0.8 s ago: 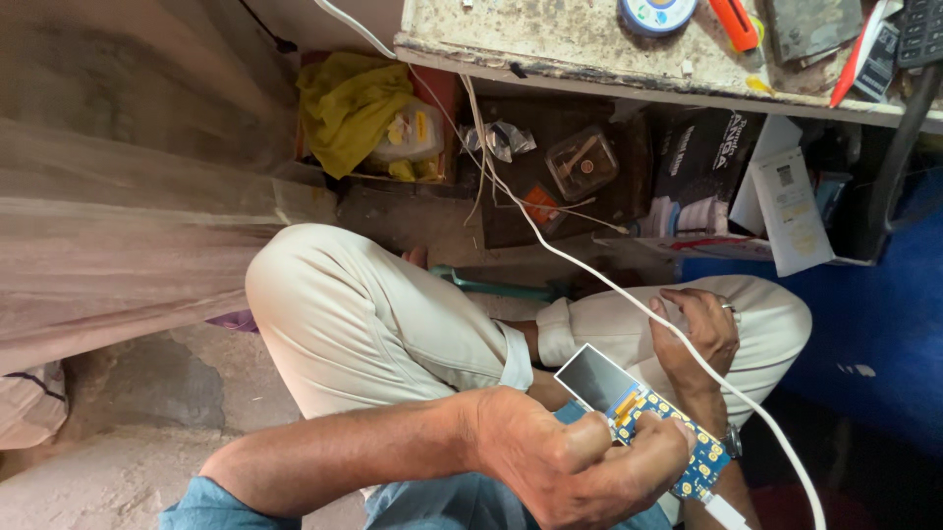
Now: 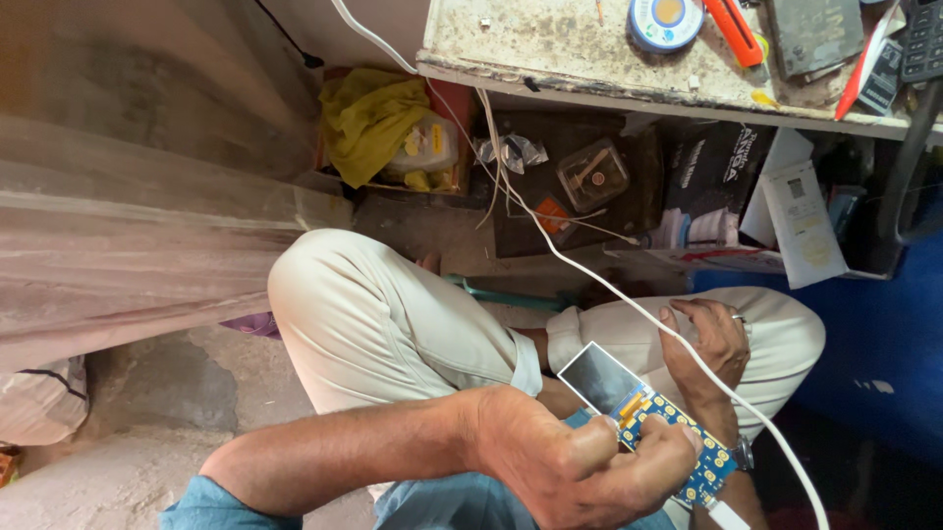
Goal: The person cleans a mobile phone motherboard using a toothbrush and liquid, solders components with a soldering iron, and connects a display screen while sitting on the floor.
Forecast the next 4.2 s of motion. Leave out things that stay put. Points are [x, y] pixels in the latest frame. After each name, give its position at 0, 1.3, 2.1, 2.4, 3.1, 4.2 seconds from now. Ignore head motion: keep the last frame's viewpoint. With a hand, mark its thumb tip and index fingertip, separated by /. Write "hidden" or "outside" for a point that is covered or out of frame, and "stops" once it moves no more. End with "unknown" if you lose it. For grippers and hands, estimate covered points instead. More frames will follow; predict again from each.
blue phone motherboard with display screen: [647, 421] [646, 413] [630, 379] [629, 378] [635, 382] [596, 301]
white charging cable: [601, 280] [601, 276] [584, 259] [583, 259] [594, 262] [579, 222]
left hand: [638, 445]/[658, 428] [635, 434]/[655, 420] [626, 416]/[638, 399] [629, 420]/[638, 400] [623, 415]/[638, 401] [579, 322]/[592, 289]
right hand: [665, 313]/[677, 308] [665, 311]/[677, 305] [672, 321]/[681, 312] [670, 319]/[680, 310] [669, 319]/[680, 310] [634, 332]/[645, 301]

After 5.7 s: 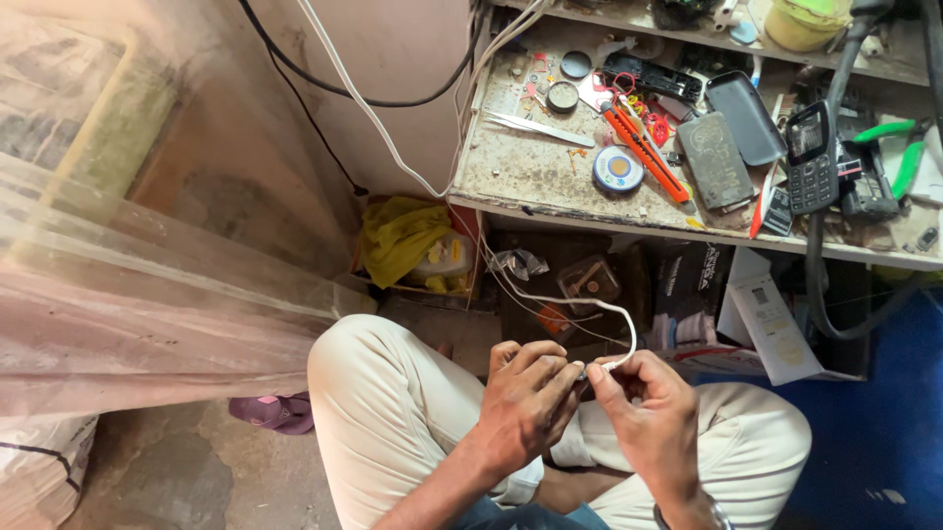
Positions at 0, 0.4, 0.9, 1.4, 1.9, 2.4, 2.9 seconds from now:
blue phone motherboard with display screen: [579, 374] [582, 373] [542, 346] [546, 340] [541, 342] [535, 349] [485, 341]
white charging cable: [560, 300] [560, 295] [523, 301] stops
yellow, white and black phone battery: hidden hidden [548, 374] [560, 356] [554, 364] [561, 371] [637, 197]
left hand: [579, 390]/[581, 363] [579, 391]/[581, 363] [549, 362]/[543, 354] [549, 353]/[548, 354] [547, 355]/[537, 356] [538, 363]/[532, 356] [490, 353]/[483, 339]
right hand: [594, 372]/[600, 373] [600, 371]/[607, 373] [594, 371]/[609, 344] [553, 367]/[564, 349] [544, 379]/[568, 345] [556, 383]/[569, 375] [652, 194]/[660, 184]

